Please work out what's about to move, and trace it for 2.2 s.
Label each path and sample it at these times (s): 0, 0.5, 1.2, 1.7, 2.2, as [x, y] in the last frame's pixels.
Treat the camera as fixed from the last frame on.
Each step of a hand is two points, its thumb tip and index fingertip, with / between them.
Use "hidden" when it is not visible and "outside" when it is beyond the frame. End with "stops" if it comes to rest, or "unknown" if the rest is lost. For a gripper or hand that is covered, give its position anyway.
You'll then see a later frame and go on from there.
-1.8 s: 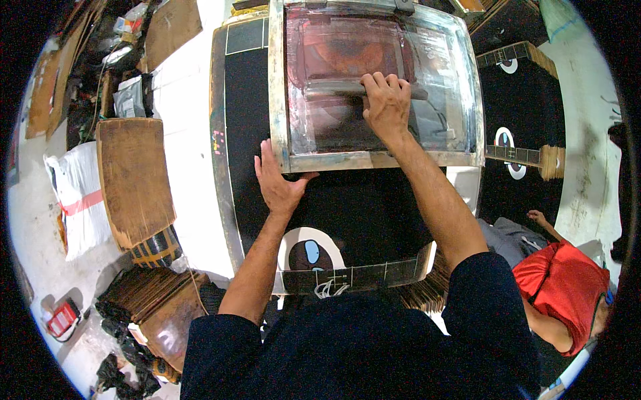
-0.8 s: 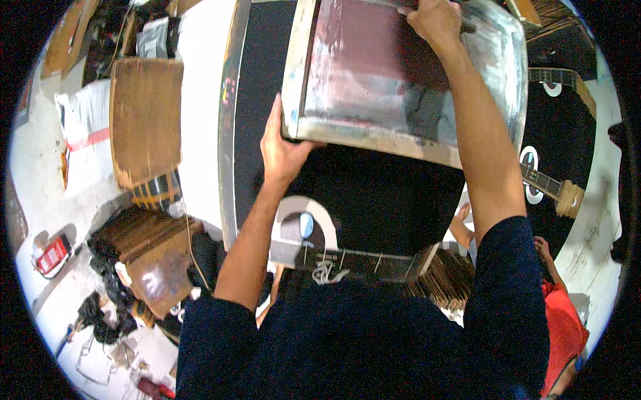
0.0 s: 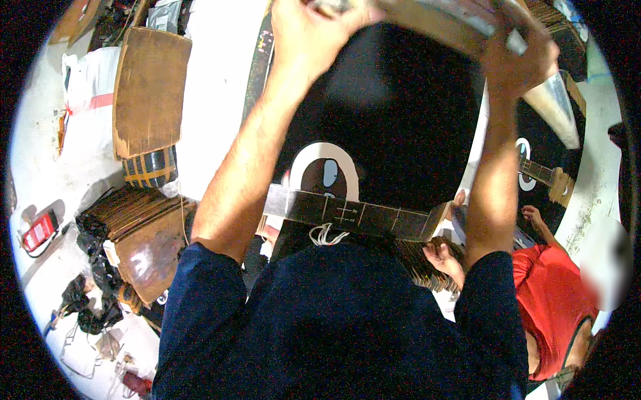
screen printing frame: [461, 25] outside outside outside outside
board with black printed fabric: hidden hidden [273, 125] [245, 94] [165, 107]
left hand: [370, 21]/outside [249, 165]/[248, 168] [259, 198]/[253, 186] [220, 177]/[216, 171] [166, 166]/[156, 153]

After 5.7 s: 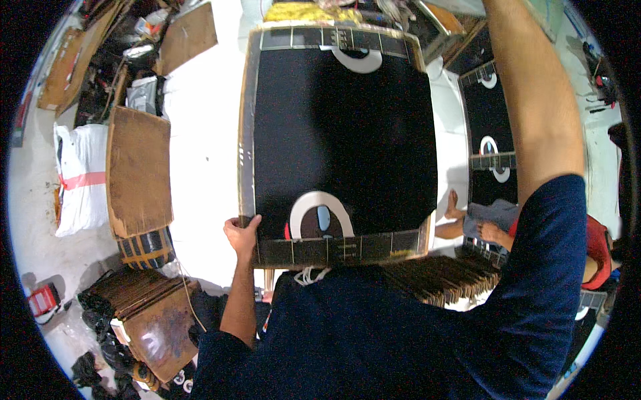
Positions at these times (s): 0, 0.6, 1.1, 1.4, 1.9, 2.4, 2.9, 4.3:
squeegee: hidden [399, 45] [370, 52] [354, 35] [365, 77] [362, 42] [375, 49] [365, 65]
screen printing frame: hidden [396, 53] [374, 85] stops
left hand: [258, 216]/[237, 220] [268, 74]/[299, 68] [323, 153]/[290, 126] [322, 157]/[289, 127] [317, 158]/[286, 129] [312, 161]/[281, 131] [309, 160]/[280, 130] [324, 160]/[293, 128]

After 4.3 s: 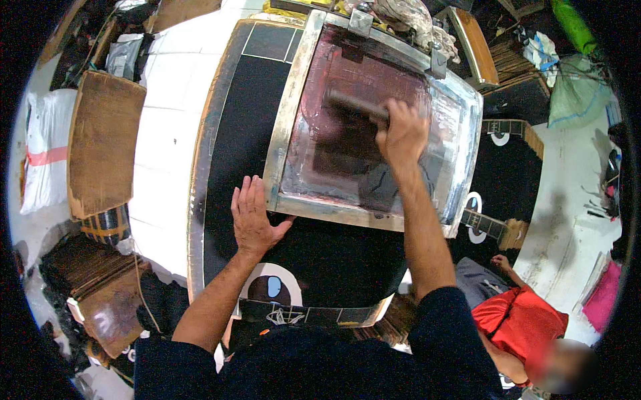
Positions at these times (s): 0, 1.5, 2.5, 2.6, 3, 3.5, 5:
squeegee: [376, 111] [378, 152] hidden hidden hidden hidden hidden
screen printing frame: [376, 125] [379, 125] [484, 35] [488, 32] [486, 34] [494, 31] [468, 14]
board with black printed fabric: hidden hidden hidden hidden [230, 202] [234, 207] [260, 250]
left hand: [290, 217]/[259, 179] [288, 204]/[259, 170] [189, 193]/[184, 185] [199, 229]/[202, 231] [223, 272]/[220, 266] [215, 293]/[213, 287] [353, 335]/[371, 332]
right hand: [384, 123]/[389, 103] [380, 168]/[383, 144] unknown

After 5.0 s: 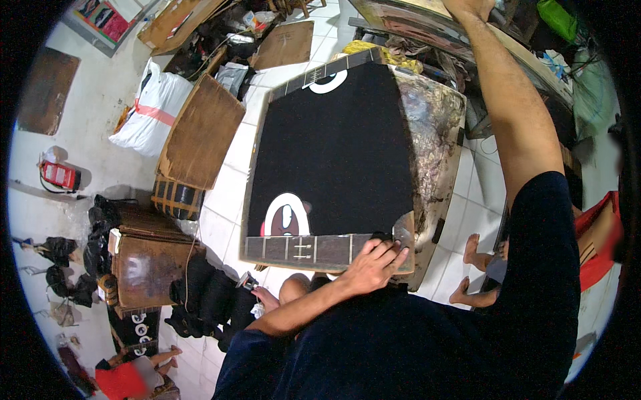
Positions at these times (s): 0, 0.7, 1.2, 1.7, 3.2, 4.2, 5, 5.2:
squeegee: hidden outside hidden hidden [415, 120] [408, 121] [411, 111] [416, 88]
screen printing frame: [456, 35] [440, 37] [461, 46] [476, 52] [423, 107] [414, 126] stops
board with black printed fabric: [329, 165] [336, 169] [380, 184] [368, 186] [365, 170] stops
left hand: [389, 267]/[407, 247] [233, 211]/[239, 221] [265, 191]/[266, 204] [272, 210]/[263, 207] [325, 114]/[347, 123] unknown
right hand: outside outside outside outside [421, 125]/[419, 108] [407, 127]/[409, 113] [413, 116]/[412, 100] [416, 96]/[414, 80]

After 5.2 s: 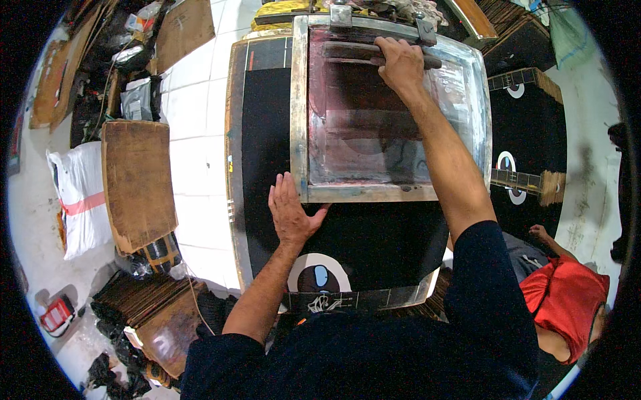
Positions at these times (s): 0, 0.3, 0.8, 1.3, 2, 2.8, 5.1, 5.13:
squeegee: [381, 54] [381, 101] [381, 84] [382, 116] [382, 65] [409, 164] hidden hidden
screen printing frame: [391, 110] [391, 110] [391, 110] [398, 111] [395, 111] [402, 109] outside outside
left hand: [326, 205]/[289, 174] [326, 205]/[289, 174] [324, 206]/[290, 174] [326, 196]/[285, 166] [323, 200]/[283, 167] [330, 199]/[287, 157] [185, 284]/[178, 281] [188, 296]/[179, 293]
right hand: [383, 65]/[377, 43] [384, 109]/[379, 84] [385, 94]/[380, 72] [385, 123]/[380, 107] [378, 74]/[377, 55] [413, 163]/[413, 148] unknown

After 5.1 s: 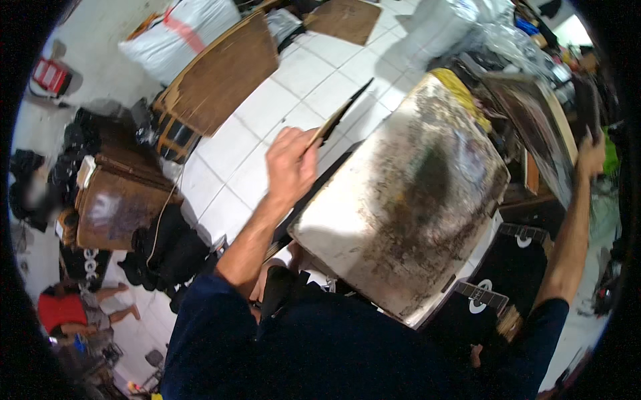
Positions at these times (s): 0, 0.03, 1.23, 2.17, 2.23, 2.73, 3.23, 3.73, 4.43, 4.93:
squeegee: [587, 110] [587, 108] [576, 98] hidden hidden hidden hidden [568, 115] [481, 155] [469, 161]
screen printing frame: [531, 125] [529, 127] [539, 133] [552, 152] [554, 154] [552, 160] [538, 169] [542, 149] [476, 175] [476, 175]
board with black printed fabric: [335, 118] [340, 121] [387, 169] [403, 203] [403, 202] [404, 202] [404, 201] [417, 194] stops
left hand: [315, 141]/[318, 132] [318, 150]/[323, 138] [268, 186]/[267, 199] [303, 216]/[290, 198] [304, 213]/[290, 195] [307, 209]/[293, 189] [306, 207]/[289, 184] [354, 190]/[341, 157] [405, 193]/[396, 157] [395, 199]/[395, 159]
right hand: [589, 131]/[596, 126] [588, 129]/[596, 124] [578, 116]/[587, 111] [579, 128]/[588, 124] [580, 127]/[589, 123] [586, 117]/[594, 115] [591, 110]/[599, 109] [569, 135]/[578, 127] [478, 163]/[484, 150] [467, 167]/[475, 155]

